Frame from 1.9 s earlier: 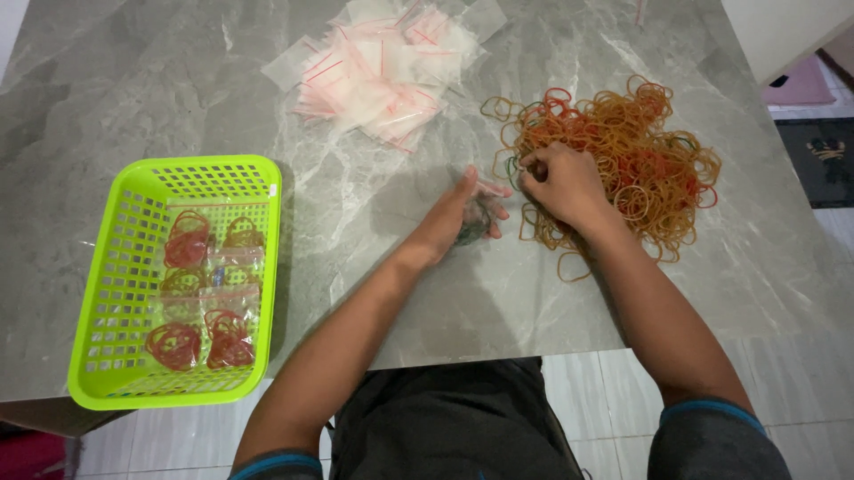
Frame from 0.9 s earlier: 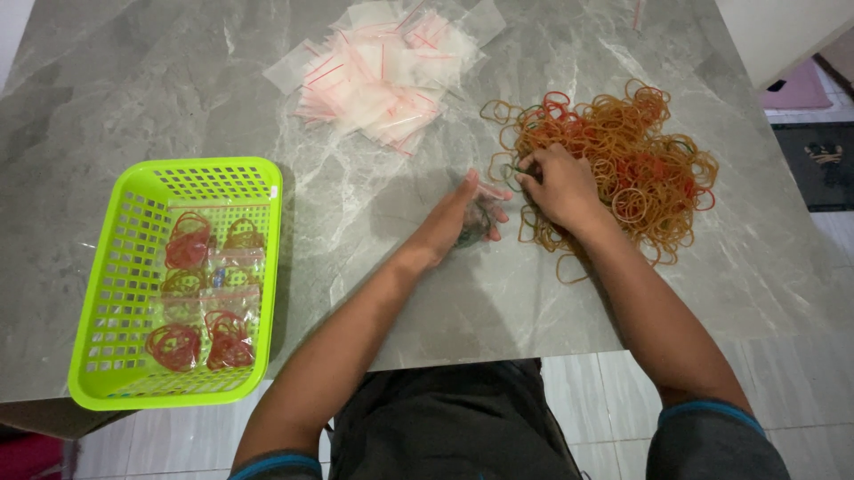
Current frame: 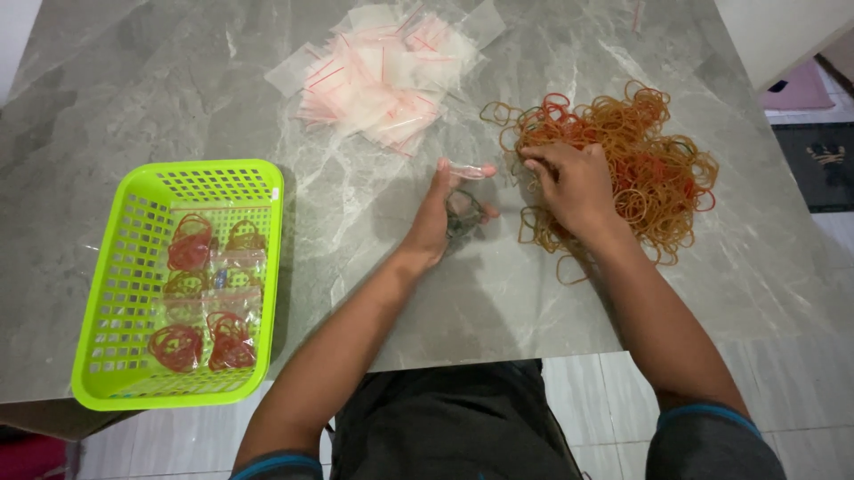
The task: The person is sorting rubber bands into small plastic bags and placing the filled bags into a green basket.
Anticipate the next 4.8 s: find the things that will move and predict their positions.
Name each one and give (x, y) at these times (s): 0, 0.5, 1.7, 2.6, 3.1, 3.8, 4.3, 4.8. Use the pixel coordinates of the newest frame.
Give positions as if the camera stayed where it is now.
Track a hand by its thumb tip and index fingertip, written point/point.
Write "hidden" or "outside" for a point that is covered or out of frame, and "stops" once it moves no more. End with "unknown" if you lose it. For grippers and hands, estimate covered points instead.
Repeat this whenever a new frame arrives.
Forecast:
small clear zip bag of green rubber bands: (464, 205) (465, 205) (472, 213) (472, 215) (464, 204) (485, 224) (482, 221) (468, 205)
dark green rubber band: (522, 175) (517, 177) (507, 184) (492, 221) (510, 180) (489, 192) hidden hidden
left hand: (440, 158)/(495, 173) (437, 156)/(495, 167) (446, 160)/(509, 183) (451, 164)/(511, 186) (443, 159)/(498, 182) (504, 196)/(509, 221) (498, 181)/(512, 208) (451, 161)/(495, 174)
right hand: (527, 159)/(524, 152) (523, 166)/(515, 157) (510, 173)/(511, 162) (497, 228)/(490, 230) (517, 193)/(516, 198) (505, 213)/(504, 240) (512, 209)/(490, 196) (545, 203)/(540, 196)

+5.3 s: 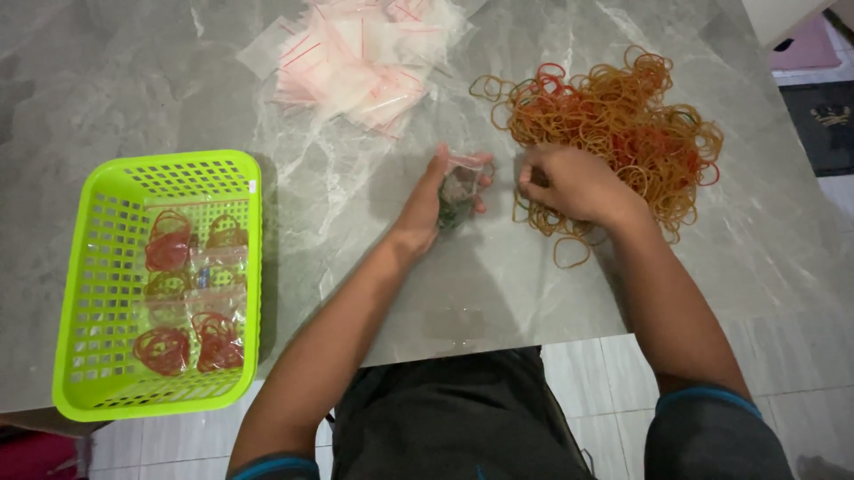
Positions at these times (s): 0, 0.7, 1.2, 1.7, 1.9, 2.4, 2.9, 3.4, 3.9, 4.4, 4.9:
olive green rubber band: hidden hidden hidden hidden hidden hidden hidden (529, 192) (521, 174) stops
tan rubber band: (520, 208) (520, 208) (520, 208) (520, 208) (520, 208) (520, 208) (520, 208) (516, 214) (495, 221) stops
right hand: (525, 186)/(522, 176) (521, 192)/(528, 190) (528, 173)/(516, 160) (533, 162)/(524, 160) (533, 190)/(524, 196) (549, 224)/(553, 215) (553, 219)/(566, 212) (533, 202)/(538, 194) (529, 184)/(519, 166) (530, 160)/(527, 144) (531, 154)/(524, 142)

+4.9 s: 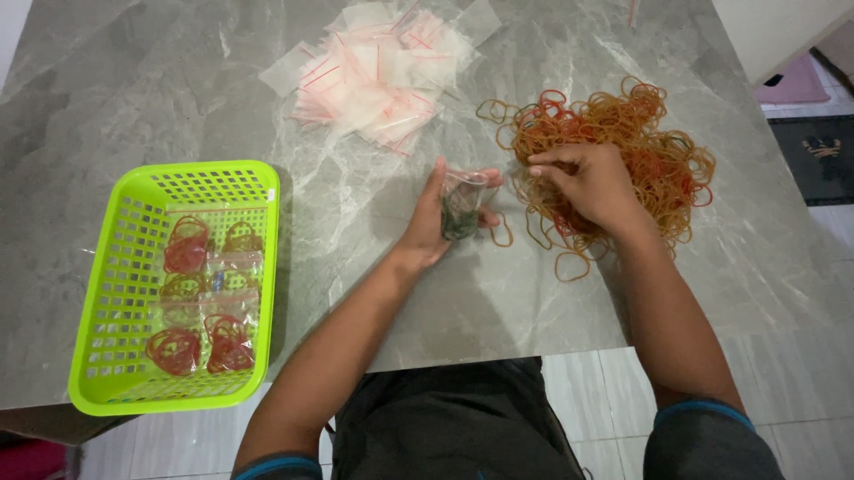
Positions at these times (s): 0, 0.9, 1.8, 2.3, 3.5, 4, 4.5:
small clear zip bag of green rubber bands: (463, 205) (465, 210) (460, 208) (466, 208) (488, 225) (486, 226) (488, 219)
olive green rubber band: (524, 184) (524, 188) (505, 200) (517, 187) hidden hidden hidden
left hand: (439, 157)/(496, 175) (442, 161)/(503, 179) (436, 158)/(501, 179) (449, 161)/(506, 187) (501, 193)/(511, 216) (500, 189)/(512, 220) (497, 184)/(514, 197)
right hand: (535, 170)/(529, 158) (520, 172)/(515, 160) (524, 194)/(506, 182) (517, 212)/(517, 217) (504, 226)/(496, 224) (501, 226)/(494, 211) (502, 217)/(509, 227)

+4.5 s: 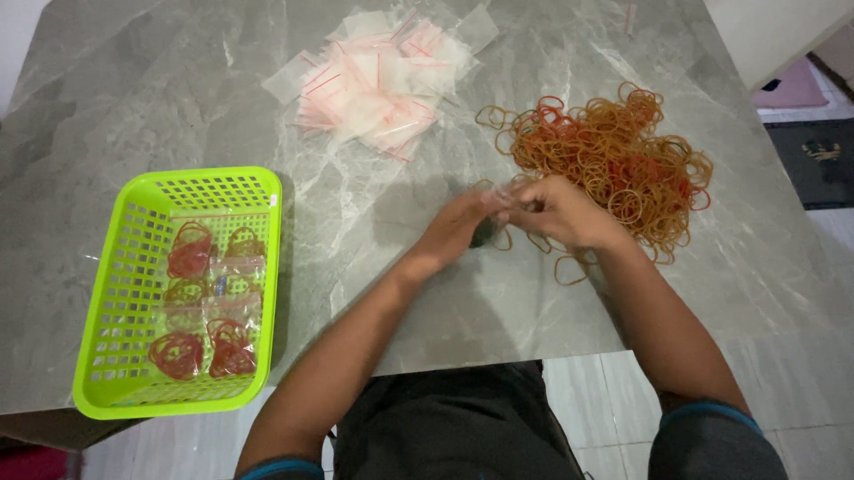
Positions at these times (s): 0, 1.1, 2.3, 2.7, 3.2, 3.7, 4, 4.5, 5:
small clear zip bag of green rubber bands: (487, 223) (477, 215) (479, 210) (477, 208) (475, 207) (474, 206) (482, 201) (489, 195) (497, 216)
left hand: (496, 189)/(512, 201) (496, 199)/(495, 194) (493, 196)/(489, 194) (486, 192)/(484, 197) (487, 192)/(479, 195) (487, 192)/(477, 198) (482, 189)/(474, 195) (472, 188)/(467, 188) (485, 197)/(480, 199)
right hand: (501, 221)/(508, 230) (498, 203)/(498, 199) (500, 195)/(501, 188) (505, 191)/(500, 190) (497, 193)/(494, 188) (496, 193)/(496, 182) (503, 184)/(505, 173) (509, 174)/(512, 174) (496, 170)/(495, 199)

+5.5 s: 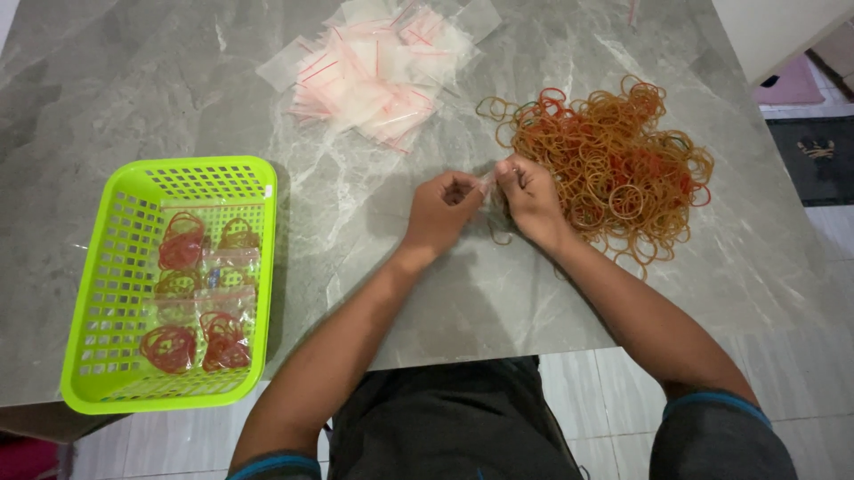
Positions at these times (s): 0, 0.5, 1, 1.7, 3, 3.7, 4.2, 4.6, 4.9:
small clear zip bag of green rubber bands: (495, 204) (488, 196) (491, 195) (494, 194) (486, 206) (474, 187) (478, 195) stops
left hand: (481, 185)/(481, 187) (481, 177)/(474, 181) (472, 176)/(467, 183) (479, 177)/(472, 177) (481, 184)/(478, 181) (468, 170)/(464, 173) (470, 175)/(467, 181) (472, 174)/(471, 184) (477, 173)/(475, 185)
right hand: (503, 159)/(495, 183) (491, 165)/(486, 162) (492, 169)/(488, 166) (496, 165)/(495, 164) (484, 179)/(484, 174) (470, 194)/(467, 176) (472, 195)/(467, 191) (468, 195)/(466, 193) (478, 199)/(476, 202)

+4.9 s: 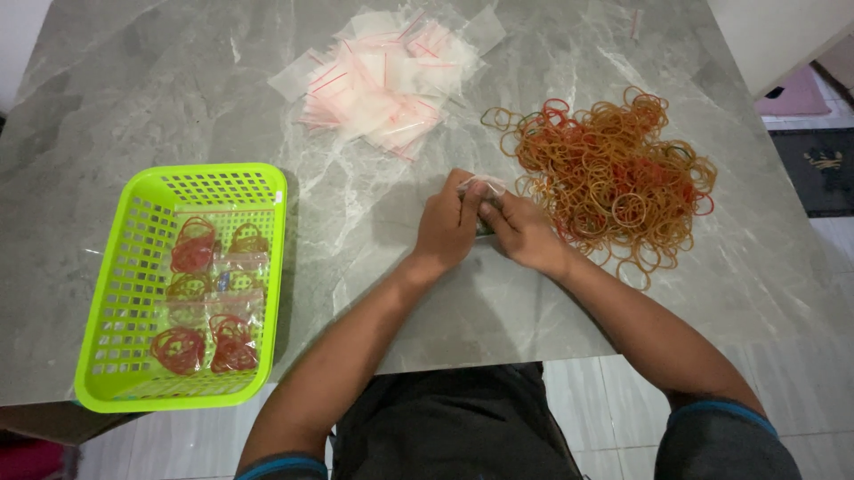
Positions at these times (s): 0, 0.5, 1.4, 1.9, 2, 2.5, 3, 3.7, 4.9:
small clear zip bag of green rubber bands: (483, 204) (483, 206) (484, 208) (484, 209) (489, 205) (491, 188) (474, 190) (464, 180) (303, 203)
left hand: (480, 181)/(478, 193) (480, 182)/(479, 195) (469, 174)/(481, 189) (470, 171)/(485, 189) (479, 180)/(483, 196) (488, 191)/(478, 187) (470, 180)/(458, 184) (454, 176)/(448, 155) (279, 240)/(271, 209)
right hand: (482, 207)/(480, 210) (482, 207)/(487, 218) (501, 175)/(495, 175) (503, 180)/(501, 182) (509, 170)/(505, 176) (518, 162)/(513, 158) (505, 170)/(503, 169) (502, 177)/(500, 171) (327, 177)/(331, 171)

